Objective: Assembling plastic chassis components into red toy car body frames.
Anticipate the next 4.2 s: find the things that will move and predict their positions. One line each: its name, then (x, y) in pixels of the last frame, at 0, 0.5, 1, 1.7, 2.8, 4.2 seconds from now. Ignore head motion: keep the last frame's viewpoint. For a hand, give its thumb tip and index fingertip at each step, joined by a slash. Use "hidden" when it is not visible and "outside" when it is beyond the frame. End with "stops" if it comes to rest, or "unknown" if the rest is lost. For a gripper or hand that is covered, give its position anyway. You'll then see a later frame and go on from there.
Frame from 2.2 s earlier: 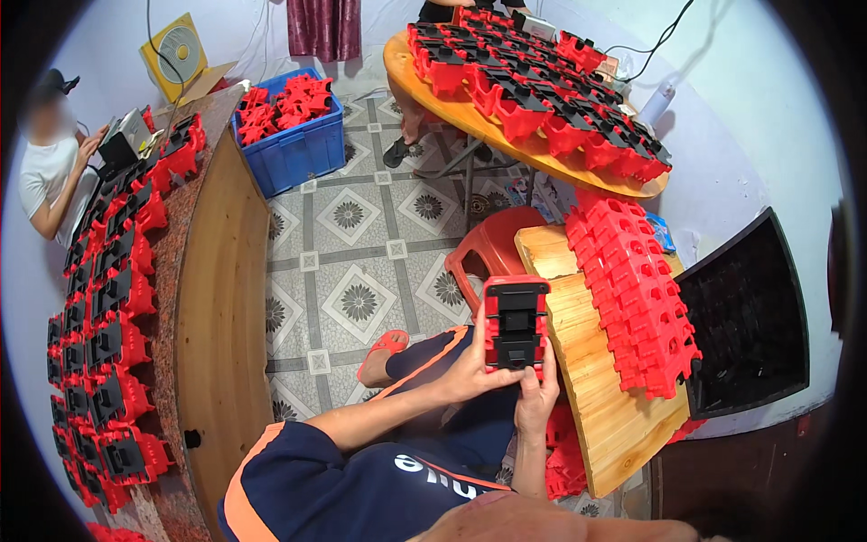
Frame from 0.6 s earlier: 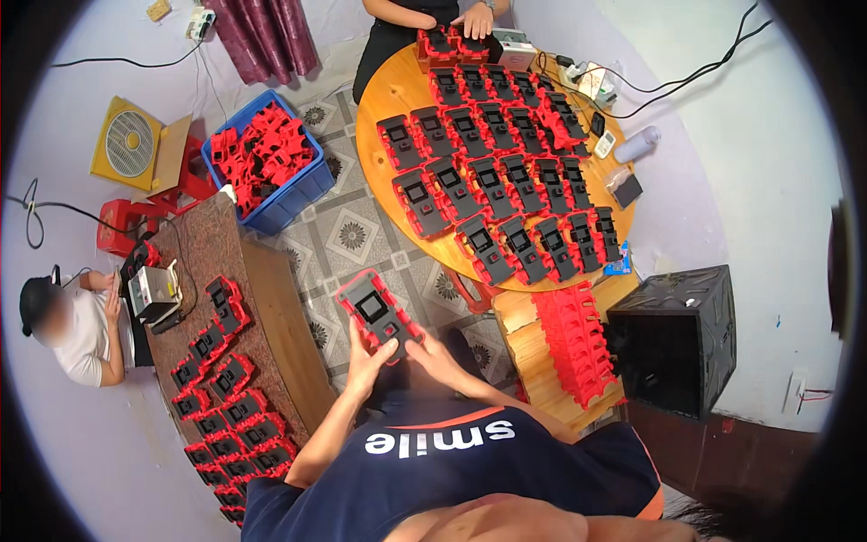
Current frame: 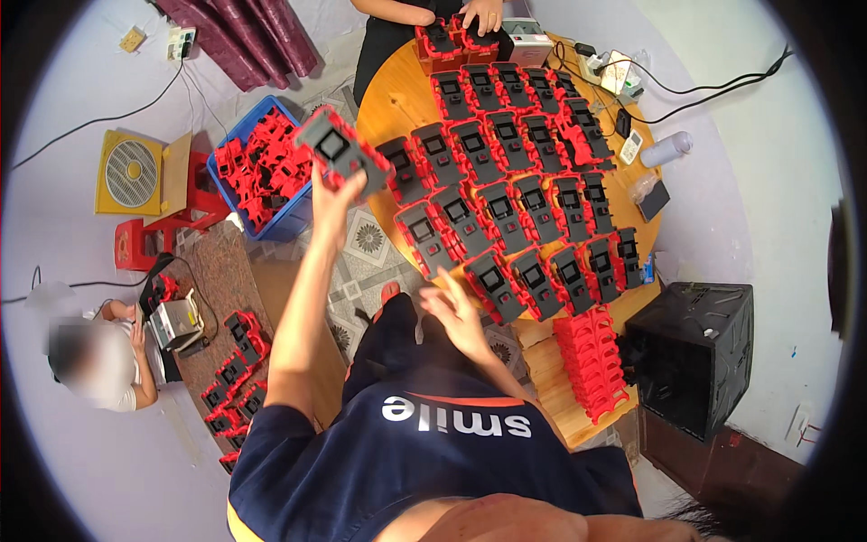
red toy car body with black chassis: (341, 152) (413, 96) (395, 105) stops
red toy car body with black chassis: (404, 169) (404, 169) (396, 175) (437, 153) stops
red toy car body with black chassis: (627, 257) (627, 257) (627, 257) (627, 257) (627, 257) (631, 232)
left hand: (363, 176)/(331, 154) (423, 114)/(419, 107) (389, 172)/(377, 156) (411, 210)/(391, 189) (467, 240)/(437, 227) (464, 271)/(460, 280)
right hand: (433, 300)/(438, 270) (507, 330)/(510, 323) (486, 300)/(489, 292) (487, 302)/(491, 292) (509, 322)/(531, 322) (630, 251)/(640, 256)

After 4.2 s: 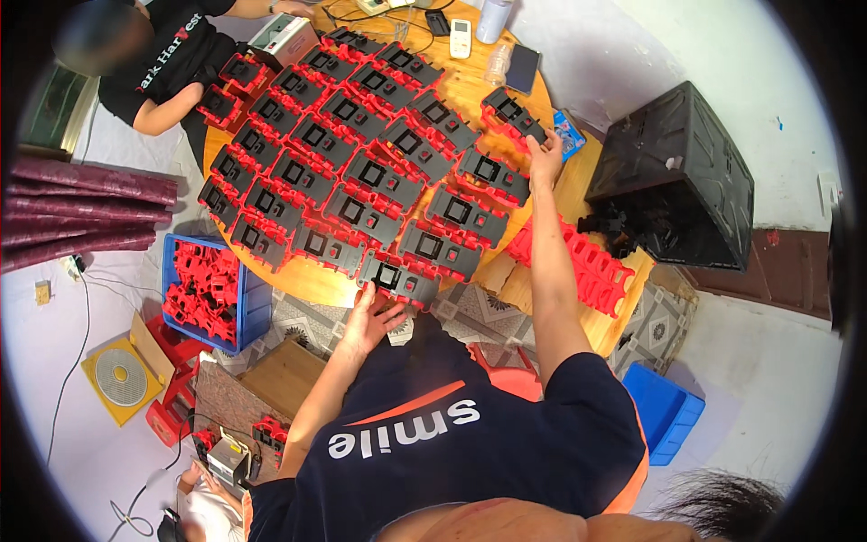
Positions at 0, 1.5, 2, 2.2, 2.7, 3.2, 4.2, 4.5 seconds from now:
red toy car body with black chassis: (329, 248) (335, 245) (343, 245) (345, 247) (338, 248) (341, 250) (245, 179) (247, 178)
red toy car body with black chassis: (363, 214) (363, 214) (368, 218) (370, 219) (363, 218) (365, 221) (279, 148) (281, 146)
red toy car body with black chassis: (386, 180) (386, 180) (384, 181) (385, 183) (379, 182) (382, 185) (305, 111) (307, 110)
red toy car body with black chassis: (417, 149) (411, 148) (410, 146) (410, 146) (405, 144) (406, 148) (334, 78) (334, 79)
red toy car body with black chassis: (515, 118) (489, 113) stops
left hand: (369, 283)/(381, 286) (358, 261)/(334, 259) (363, 260)/(341, 257) (369, 262)/(350, 262) (360, 260)/(343, 260) (366, 262)/(345, 264) (263, 187)/(262, 186) (260, 180)/(259, 190)
right hand: (529, 136)/(545, 131) (422, 177)/(417, 143) (423, 167)/(415, 141) (423, 164)/(418, 144) (420, 164)/(415, 147) (422, 167)/(416, 150) (340, 91)/(344, 74) (346, 90)/(347, 69)

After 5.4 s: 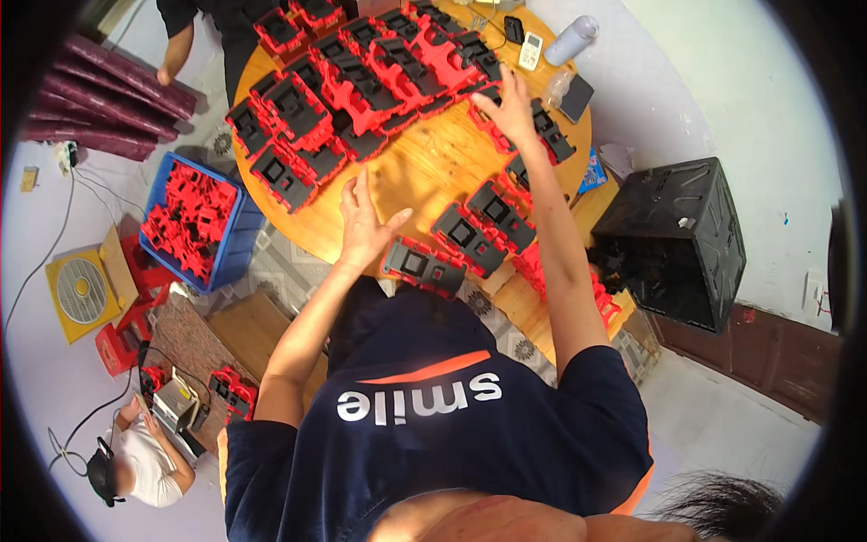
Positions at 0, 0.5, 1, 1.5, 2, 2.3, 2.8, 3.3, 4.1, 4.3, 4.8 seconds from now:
red toy car body with black chassis: (425, 267) (422, 264) (406, 262) (393, 203) (401, 192) (406, 183) stops
red toy car body with black chassis: (469, 240) (469, 240) (446, 237) (445, 171) (445, 171) (445, 171) (445, 171) (441, 167) (441, 157) stops
red toy car body with black chassis: (501, 215) (501, 215) (481, 206) (480, 150) (480, 150) (480, 150) (480, 150) (480, 150) (474, 139) stops
red toy car body with black chassis: (533, 181) (533, 181) (533, 181) (527, 175) (526, 228) (454, 267) (384, 231) (370, 225) (375, 218) stops
left hand: (407, 212)/(362, 166) (403, 267)/(374, 232) (390, 260)/(382, 242) (372, 201)/(334, 197) (406, 202)/(383, 192) (416, 191)/(388, 182) (366, 231)/(314, 229) (365, 224)/(338, 216) (381, 222)/(348, 212) (387, 225)/(347, 213) (388, 224)/(350, 209)
right hand: (475, 95)/(505, 65) (544, 211)/(566, 195) (479, 232)/(505, 212) (503, 190)/(532, 182) (527, 253)/(552, 232) (468, 291)/(486, 258) (404, 262)/(428, 220) (457, 189)/(463, 183) (493, 159)/(500, 157) (521, 138)/(529, 142) (547, 127)/(565, 129)

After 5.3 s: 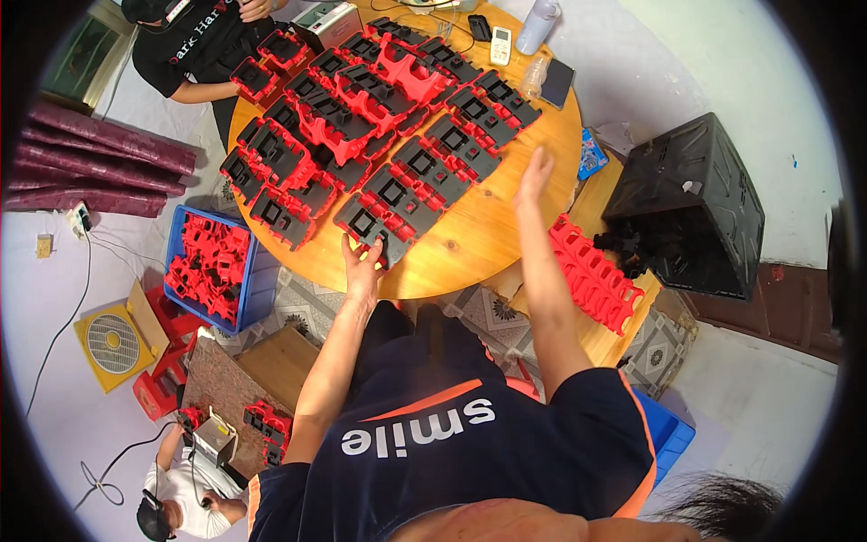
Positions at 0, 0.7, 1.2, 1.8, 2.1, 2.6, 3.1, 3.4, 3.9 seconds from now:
red toy car body frame: hidden (625, 310) (625, 310) (625, 310) (625, 310) (626, 313) (591, 361) (571, 367) (555, 364)
black plastic chassis: hidden hidden (636, 269) (636, 269) (636, 269) (636, 269) (636, 269) (636, 271) (622, 315)
left hand: (378, 241)/(346, 234) (371, 307)/(345, 281) (465, 353)/(463, 335) (508, 359)/(515, 352) (508, 356)/(516, 349) (599, 322)/(611, 317) (590, 366)/(583, 330) (563, 373)/(564, 341) (546, 366)/(546, 341)
right hand: (538, 145)/(550, 150) (469, 358)/(469, 354) (550, 378)/(550, 374) (581, 359)/(591, 345) (584, 359)/(595, 343) (615, 328)/(633, 321) (579, 389)/(587, 379) (634, 275)/(644, 268) (617, 326)/(629, 315)

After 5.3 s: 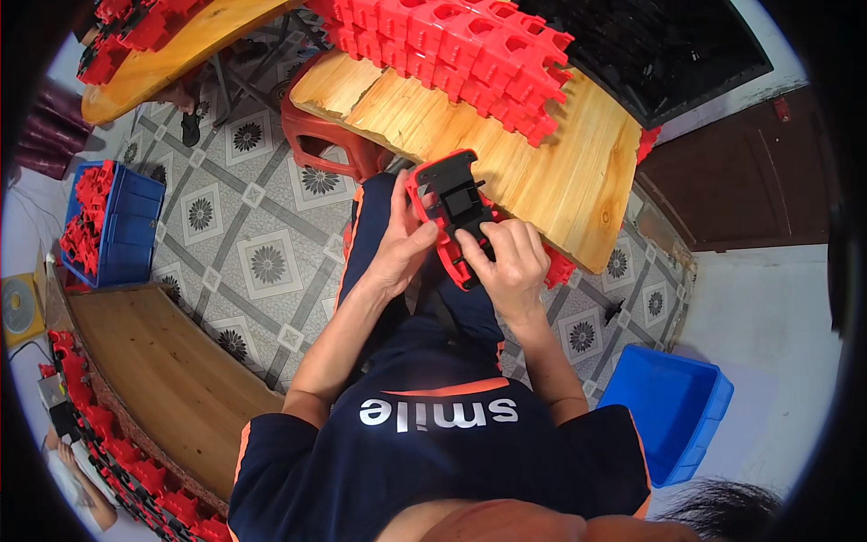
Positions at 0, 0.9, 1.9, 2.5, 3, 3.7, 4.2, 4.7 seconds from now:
red toy car body frame: (433, 224) (520, 197) (525, 175) stops
black plastic chassis: (458, 206) (538, 183) (540, 156) stops
red toy car body frame: (545, 68) (545, 68) (545, 68) (575, 18) (440, 121) (401, 193) (435, 196) (414, 215)
black plastic chassis: hidden hidden (592, 86) (603, 96) (610, 104) (609, 173) (616, 173) (451, 200)
left hand: (436, 225)/(408, 168) (512, 195)/(447, 152) (514, 72)/(522, 37) (598, 20)/outside (412, 128)/(407, 95) (360, 203)/(374, 166) (418, 204)/(389, 152) (421, 220)/(381, 155)
right hand: (470, 236)/(488, 227) (561, 205)/(561, 180) (576, 104)/(586, 93) (614, 106)/(610, 82) (603, 120)/(620, 112) (619, 179)/(622, 161) (623, 206)/(627, 185) (467, 252)/(462, 224)

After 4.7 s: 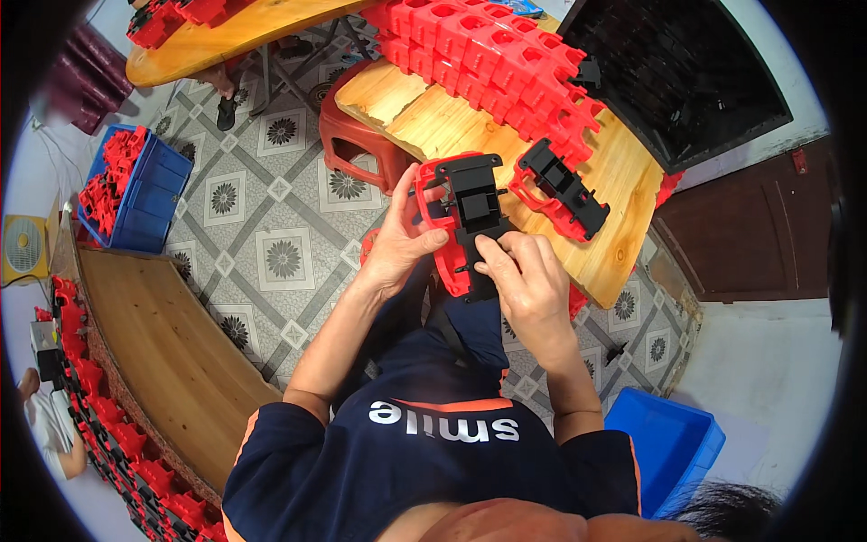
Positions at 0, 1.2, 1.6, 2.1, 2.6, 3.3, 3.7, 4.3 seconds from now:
red toy car body frame: (546, 207) (546, 207) (579, 213) (612, 199) hidden hidden hidden (632, 195)
black plastic chassis: (562, 187) (562, 187) (603, 199) (641, 191) (657, 177) stops
red toy car body frame: (440, 228) (465, 225) (532, 241) (581, 229) stops
black plastic chassis: (478, 217) (451, 223) (538, 233) (592, 215) stops
red toy car body frame: (576, 125) (576, 125) (576, 125) (576, 125) (571, 123) (575, 126) (564, 121) (615, 74)
left hand: (448, 233)/(415, 167) (440, 217)/(413, 181) (531, 226)/(505, 189) (589, 214)/(545, 190) (551, 137)/(559, 119) (550, 131)/(550, 122) (538, 129)/(544, 120) (620, 115)/(565, 34)
right hand: (486, 268)/(486, 241) (479, 281)/(506, 218) (594, 245)/(620, 215) (638, 245)/(644, 203) (565, 107)/(574, 110) (578, 105)/(576, 104) (572, 102)/(566, 99) (627, 62)/(618, 54)

